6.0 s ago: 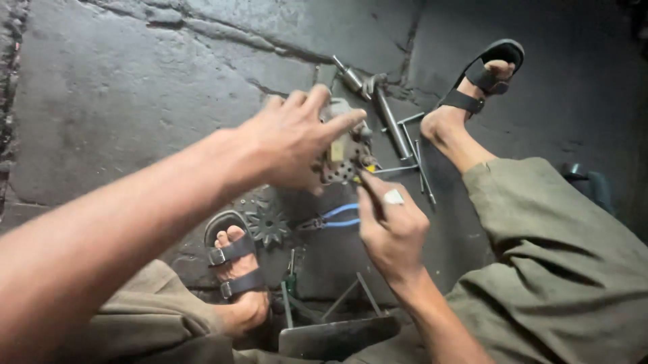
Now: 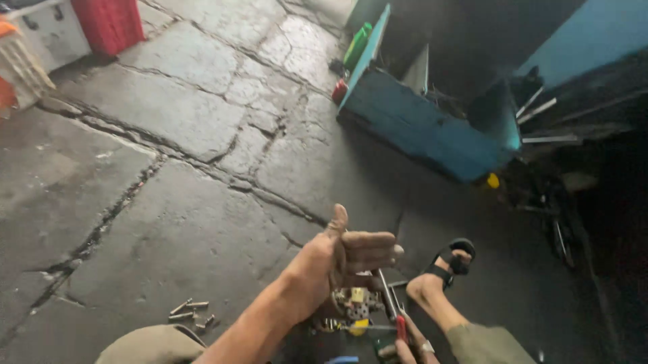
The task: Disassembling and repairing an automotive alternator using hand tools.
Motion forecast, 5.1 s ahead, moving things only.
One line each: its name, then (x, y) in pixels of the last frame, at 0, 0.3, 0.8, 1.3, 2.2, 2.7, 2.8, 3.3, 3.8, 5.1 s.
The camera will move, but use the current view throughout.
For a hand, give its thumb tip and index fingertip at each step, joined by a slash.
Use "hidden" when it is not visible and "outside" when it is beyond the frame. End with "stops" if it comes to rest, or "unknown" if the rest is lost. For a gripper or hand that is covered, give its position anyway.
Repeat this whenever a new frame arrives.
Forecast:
metal alternator with perforated plate: (349, 306) (349, 306) (353, 286) (353, 288) (354, 288) (353, 288) (353, 288) (355, 289) (353, 288) (332, 262)
thin red-handled tool: hidden (373, 323) (371, 329) (365, 332) (369, 336) (368, 338) (372, 338) (374, 339) (370, 338) hidden
left hand: (343, 208)/(390, 245) (357, 229)/(371, 242) (358, 295)/(357, 254) (358, 297)/(356, 255) (359, 297)/(357, 254) (358, 297)/(356, 254) (358, 296)/(356, 254) (358, 297)/(356, 255) (358, 297)/(357, 255) (339, 274)/(346, 263)

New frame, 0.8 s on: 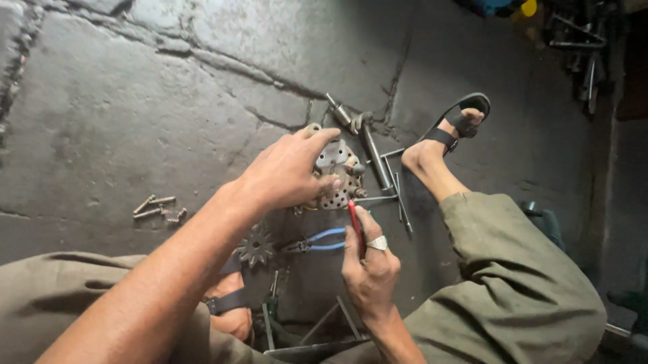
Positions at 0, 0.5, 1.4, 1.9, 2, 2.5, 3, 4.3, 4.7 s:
metal alternator with perforated plate: (330, 174) (331, 176) (332, 175) (332, 176) (331, 176) (334, 177) (332, 176) (311, 140) (328, 176)
thin red-handled tool: (355, 220) (349, 223) (353, 227) (352, 230) (358, 229) (360, 229) (355, 229) hidden (358, 237)
left hand: (338, 183)/(336, 129) (339, 185)/(336, 131) (340, 185)/(337, 130) (339, 185)/(336, 130) (339, 183)/(336, 130) (340, 184)/(336, 130) (339, 185)/(337, 131) (322, 154)/(330, 140) (335, 196)/(357, 150)

